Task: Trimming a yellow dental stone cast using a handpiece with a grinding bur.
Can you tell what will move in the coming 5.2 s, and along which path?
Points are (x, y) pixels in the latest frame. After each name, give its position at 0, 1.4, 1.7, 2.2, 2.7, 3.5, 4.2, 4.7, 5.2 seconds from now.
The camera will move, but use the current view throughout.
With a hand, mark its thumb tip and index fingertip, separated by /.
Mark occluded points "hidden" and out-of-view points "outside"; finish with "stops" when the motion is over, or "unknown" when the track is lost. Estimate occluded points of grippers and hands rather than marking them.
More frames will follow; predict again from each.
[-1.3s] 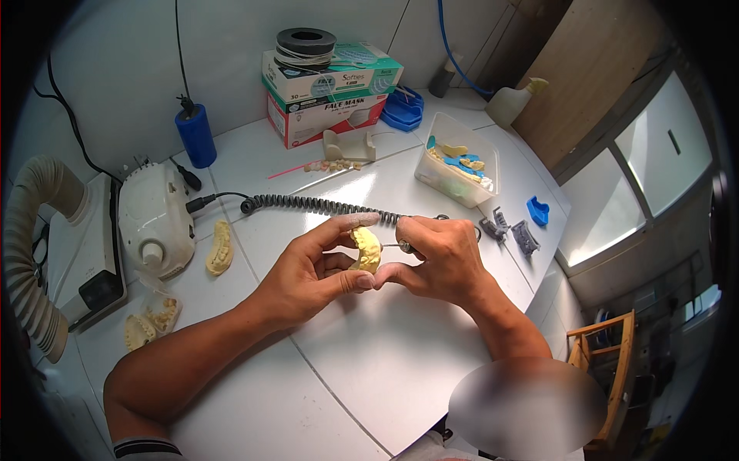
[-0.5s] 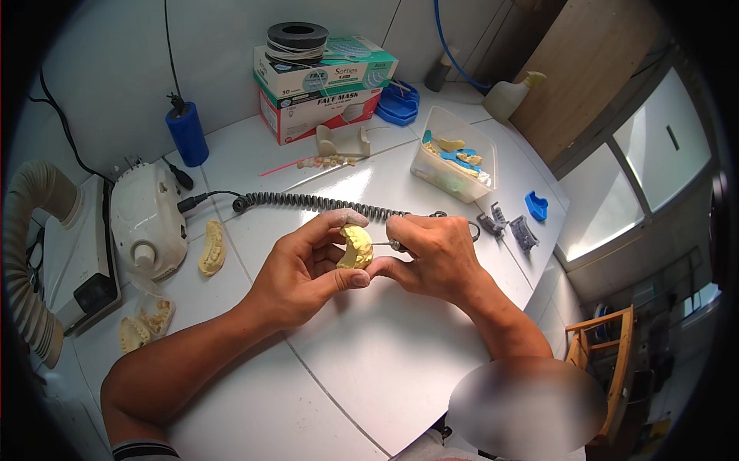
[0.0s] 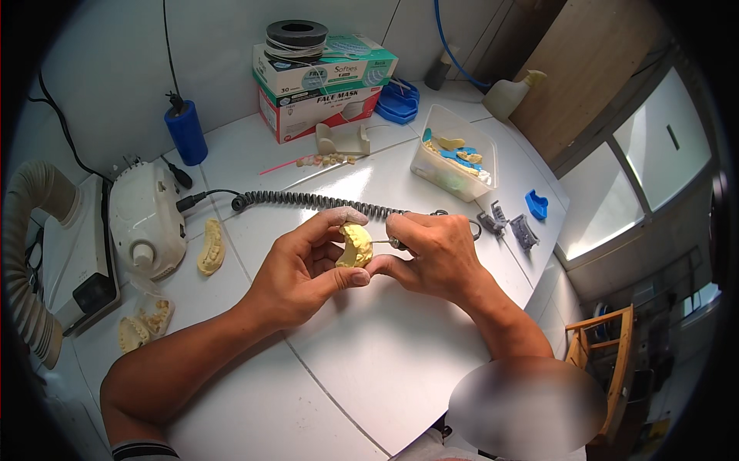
yellow dental stone cast: (357, 245) (353, 244) (353, 243) (344, 252) (351, 256) stops
corded dental handpiece with grinding bur: (398, 242) (402, 241) (402, 244) (393, 250) (392, 254) (386, 258) (384, 258) (394, 251) (389, 252)
left hand: (371, 281)/(363, 222) (367, 275)/(353, 220) (367, 272)/(350, 224) (365, 271)/(362, 241) (366, 274)/(364, 250) (368, 271)/(359, 256) (367, 271)/(357, 255) (370, 274)/(359, 253) (371, 273)/(368, 250)
right hand: (362, 269)/(406, 245) (360, 269)/(407, 245) (364, 269)/(406, 246) (360, 274)/(398, 252) (363, 277)/(394, 254) (364, 276)/(389, 255) (364, 275)/(389, 256) (362, 283)/(398, 249) (363, 279)/(395, 250)

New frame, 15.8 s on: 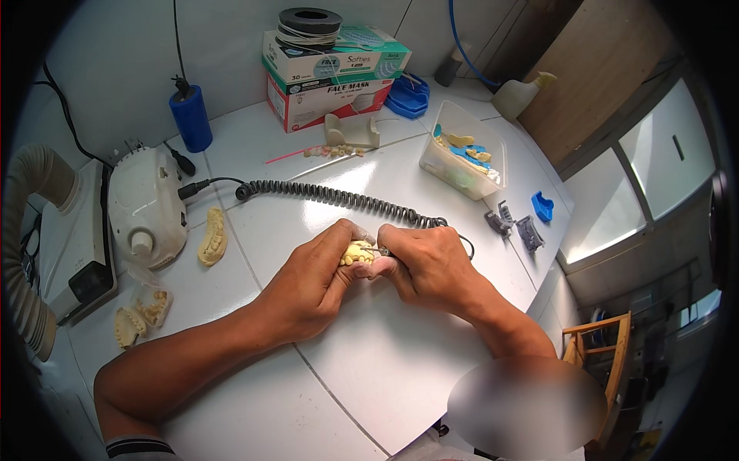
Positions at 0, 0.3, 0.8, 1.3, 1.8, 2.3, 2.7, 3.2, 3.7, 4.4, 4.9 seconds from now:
yellow dental stone cast: (358, 252) (357, 252) (358, 252) (357, 251) (357, 251) (358, 251) (335, 245) (343, 244) (343, 249) (344, 227) (345, 231)
corded dental handpiece with grinding bur: (386, 251) (386, 252) (387, 252) (388, 251) (388, 252) (405, 242) (414, 224) (413, 218) (413, 216) (393, 222) (396, 229)
left hand: (367, 262)/(362, 253) (368, 262)/(363, 253) (366, 262)/(362, 252) (367, 261)/(364, 251) (366, 261)/(364, 248) (376, 263)/(365, 247) (356, 261)/(335, 222) (340, 269)/(365, 214) (329, 267)/(361, 216) (338, 229)/(353, 193) (350, 249)/(350, 208)
right hand: (364, 266)/(396, 254) (365, 266)/(396, 255) (366, 263)/(396, 254) (363, 267)/(396, 255) (363, 267)/(397, 256) (370, 264)/(410, 248) (380, 241)/(417, 231) (379, 227)/(407, 222) (381, 223)/(410, 221) (382, 234)/(389, 222) (380, 240)/(392, 232)

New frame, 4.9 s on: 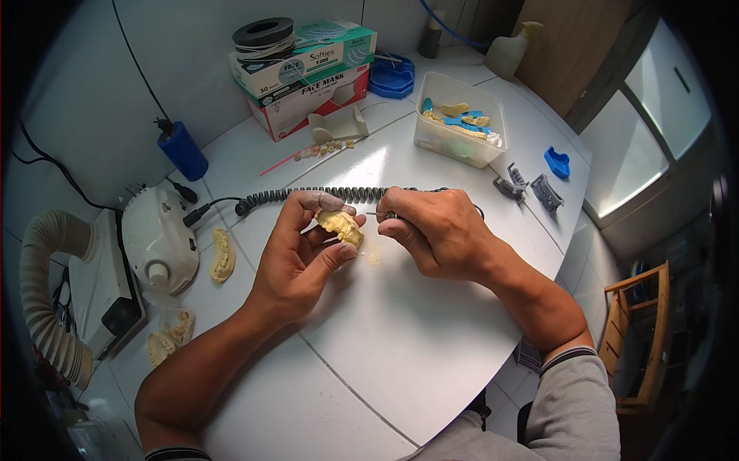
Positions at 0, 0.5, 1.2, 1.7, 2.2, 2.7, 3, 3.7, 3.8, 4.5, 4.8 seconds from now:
yellow dental stone cast: (341, 227) (341, 247) (350, 252) (356, 253) stops
corded dental handpiece with grinding bur: (393, 216) (383, 242) (380, 246) (390, 245) stops
left hand: (349, 244)/(342, 204) (363, 263)/(341, 229) (376, 271)/(362, 240) (376, 276)/(373, 231) (374, 272)/(376, 232) stops
right hand: (378, 230)/(390, 219) (373, 250)/(393, 244) (375, 256)/(389, 246) (369, 270)/(387, 235) (365, 269)/(390, 236) (366, 270)/(393, 241) (367, 270)/(394, 241) (366, 266)/(393, 241) stops

